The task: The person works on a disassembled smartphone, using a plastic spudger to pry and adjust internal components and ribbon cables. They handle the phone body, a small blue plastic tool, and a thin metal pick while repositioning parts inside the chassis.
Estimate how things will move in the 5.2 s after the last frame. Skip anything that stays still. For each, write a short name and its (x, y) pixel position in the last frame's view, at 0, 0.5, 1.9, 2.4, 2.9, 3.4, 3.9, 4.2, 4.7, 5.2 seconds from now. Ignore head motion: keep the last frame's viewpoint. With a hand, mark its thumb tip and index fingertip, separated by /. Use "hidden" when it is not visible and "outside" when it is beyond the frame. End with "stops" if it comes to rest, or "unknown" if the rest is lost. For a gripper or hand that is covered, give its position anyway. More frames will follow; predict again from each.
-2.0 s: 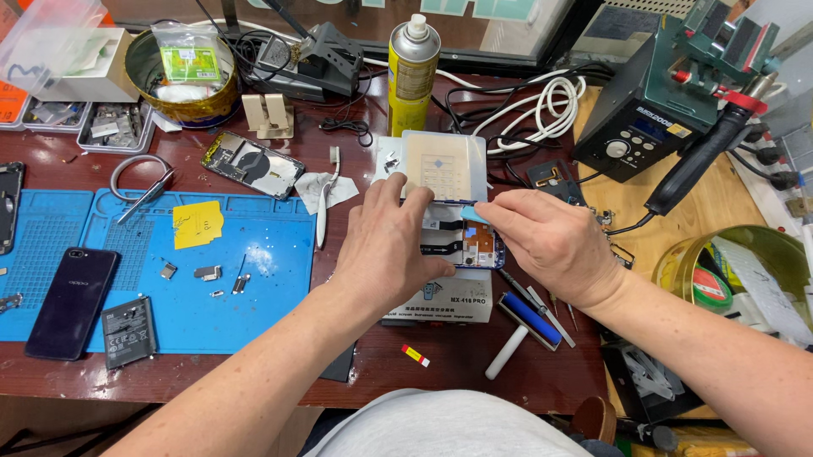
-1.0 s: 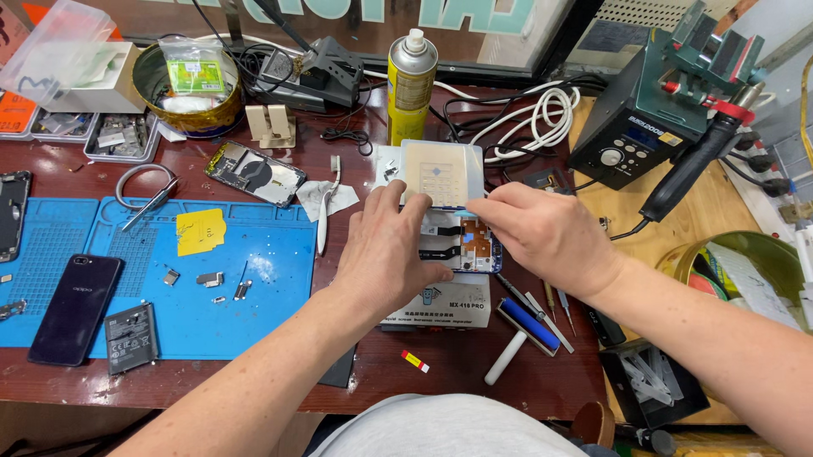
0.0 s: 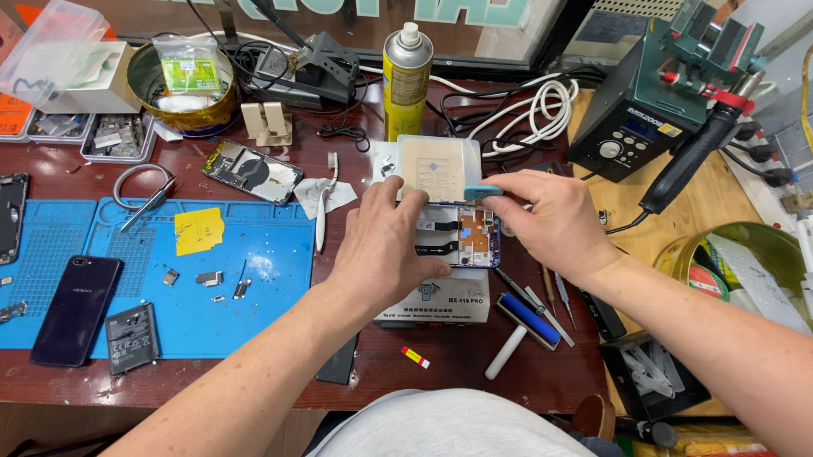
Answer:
small blue pry tool: (481, 193) (479, 197) (461, 184) (453, 186) (453, 189) (448, 202) (450, 203) (485, 160) (435, 165) (422, 156)
left hand: (443, 280)/(424, 196) (444, 280)/(425, 197) (380, 181)/(371, 199) (389, 186)/(375, 207) (391, 186)/(378, 208) (393, 187)/(378, 206) (393, 188)/(378, 206) (386, 178)/(373, 202) (336, 221)/(332, 216) (178, 221)/(176, 218)
right hand: (490, 202)/(483, 183) (489, 205)/(482, 190) (467, 192)/(462, 179) (463, 196)/(456, 182) (463, 197)/(456, 185) (463, 209)/(453, 195) (465, 215)/(459, 196) (491, 168)/(490, 150) (440, 159)/(442, 141) (409, 143)/(412, 121)

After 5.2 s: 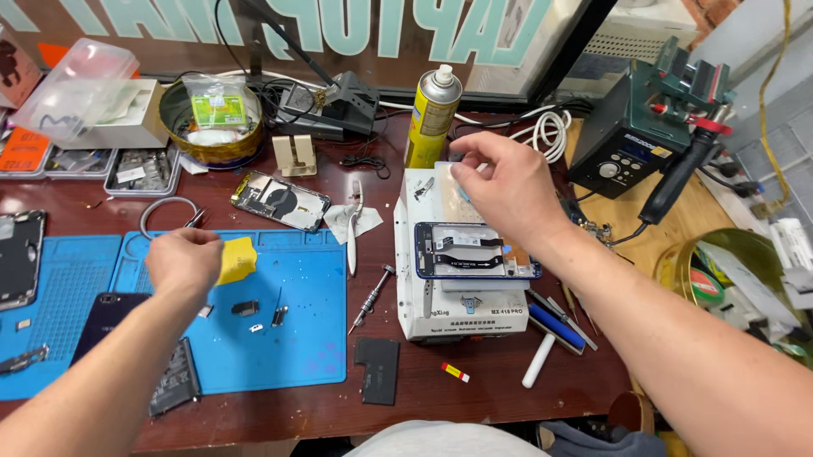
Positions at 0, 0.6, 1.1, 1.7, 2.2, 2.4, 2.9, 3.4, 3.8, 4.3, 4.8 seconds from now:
metal tweezers: (194, 220) (229, 213) (223, 219) (214, 217) (477, 233) (522, 237) (510, 214) stops
left hand: (217, 246)/(214, 243) (228, 222)/(224, 214) (216, 232)/(214, 231) (221, 229)/(211, 225) (474, 235)/(472, 241) (493, 252)/(471, 244) (485, 276)/(463, 210) (488, 279)/(470, 203) stops
right hand: (457, 170)/(458, 149) (452, 215)/(446, 204) (463, 232)/(455, 220) (472, 230)/(464, 218) (470, 272)/(475, 220) (527, 258)/(515, 230) (522, 222)/(509, 209) stops

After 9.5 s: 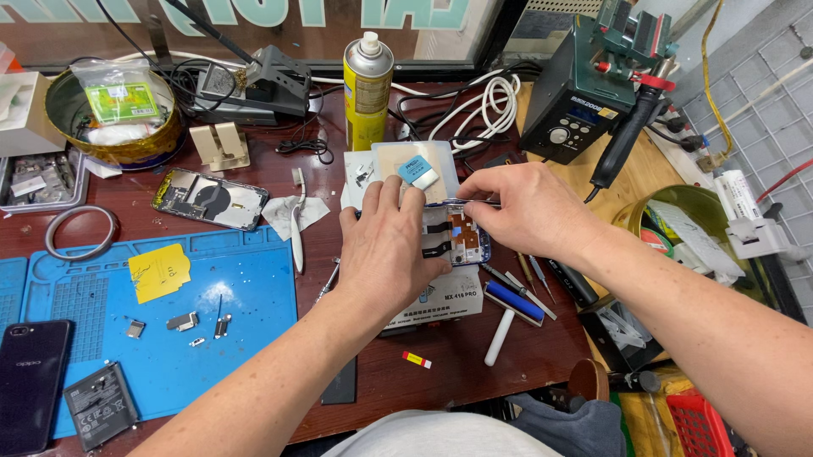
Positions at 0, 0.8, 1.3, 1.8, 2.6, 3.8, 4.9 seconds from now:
metal tweezers: (467, 201) (468, 204) (484, 187) (489, 201) (492, 204) (500, 199) (486, 198)
right hand: (470, 209)/(463, 195) (469, 212)/(464, 200) (484, 196)/(480, 183) (487, 208)/(480, 191) (485, 214)/(479, 197) (497, 206)/(487, 193) (490, 205)/(478, 195)

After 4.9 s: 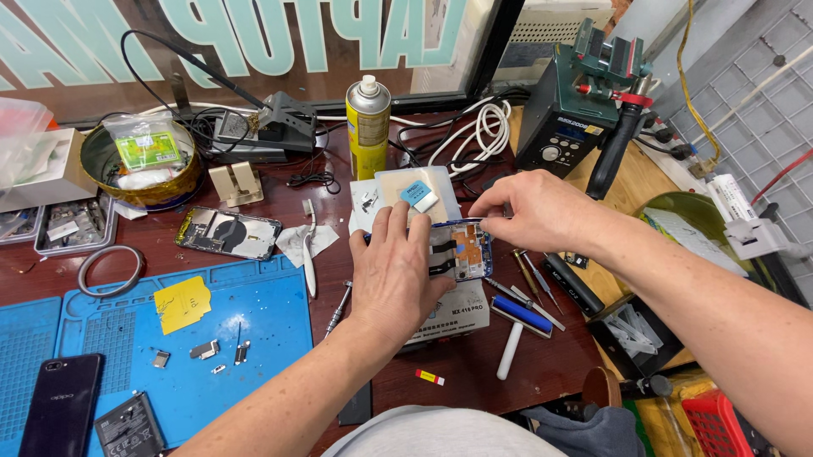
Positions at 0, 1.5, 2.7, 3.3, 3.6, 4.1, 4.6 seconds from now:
metal tweezers: (483, 218) (461, 221) (459, 221) (460, 222) (459, 222) (452, 223) (453, 226)
right hand: (487, 224)/(475, 216) (469, 223)/(463, 216) stops

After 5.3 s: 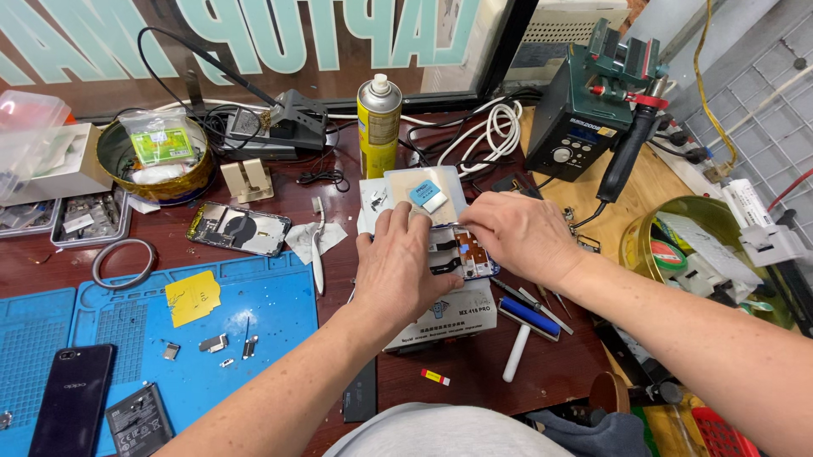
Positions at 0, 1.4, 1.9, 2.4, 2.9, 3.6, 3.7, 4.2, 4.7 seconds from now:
metal tweezers: (459, 226) (482, 219) (476, 215) (482, 214) (463, 221) stops

